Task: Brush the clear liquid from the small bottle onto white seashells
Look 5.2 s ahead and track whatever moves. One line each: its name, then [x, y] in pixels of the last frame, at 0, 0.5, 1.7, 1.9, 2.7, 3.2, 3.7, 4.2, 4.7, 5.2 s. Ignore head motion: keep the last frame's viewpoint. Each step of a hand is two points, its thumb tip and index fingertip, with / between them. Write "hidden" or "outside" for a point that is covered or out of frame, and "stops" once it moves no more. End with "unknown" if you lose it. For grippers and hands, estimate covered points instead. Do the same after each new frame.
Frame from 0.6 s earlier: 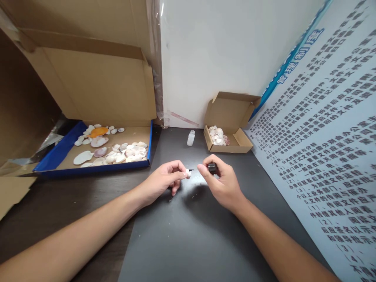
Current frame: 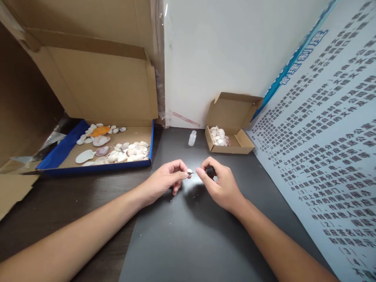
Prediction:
left hand: [192, 173]/[186, 175] [190, 171]/[185, 174] [190, 169]/[184, 172] [190, 169]/[184, 171] [188, 167]/[182, 171] [189, 169]/[184, 172] [189, 171]/[185, 171] [190, 169]/[185, 171] stops

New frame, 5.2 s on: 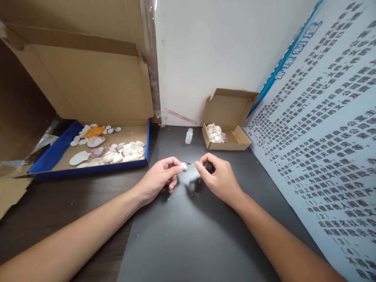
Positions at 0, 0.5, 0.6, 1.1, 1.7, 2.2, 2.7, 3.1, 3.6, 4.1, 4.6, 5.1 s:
right hand: [196, 165]/[201, 172] [197, 164]/[201, 171] [197, 163]/[201, 170] [195, 165]/[204, 176] [196, 164]/[202, 171] [196, 166]/[202, 171] [197, 167]/[205, 174] [195, 168]/[202, 174] [196, 166]/[203, 172] [193, 167]/[200, 173] [194, 170]/[200, 174] [190, 170]/[198, 177]

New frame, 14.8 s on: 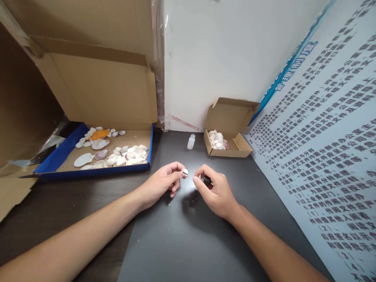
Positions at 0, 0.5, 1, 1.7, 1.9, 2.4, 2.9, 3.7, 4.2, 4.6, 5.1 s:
right hand: [194, 178]/[196, 183] [195, 175]/[197, 181] [195, 175]/[197, 181] [195, 175]/[197, 182] [195, 176]/[196, 181] [195, 176]/[196, 180] [193, 180]/[203, 188] [196, 175]/[201, 184] [197, 173]/[199, 179] [196, 174]/[197, 179] [198, 171]/[199, 177]

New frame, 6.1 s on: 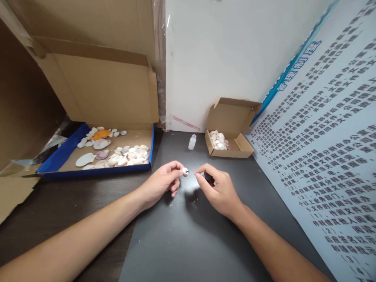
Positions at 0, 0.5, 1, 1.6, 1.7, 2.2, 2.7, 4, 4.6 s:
right hand: [197, 175]/[196, 180] [196, 178]/[197, 181] [198, 173]/[201, 177] [195, 174]/[199, 180] [194, 174]/[198, 180] [198, 178]/[203, 185] [196, 179]/[200, 186] [202, 184]/[203, 181] [200, 183]/[200, 178]

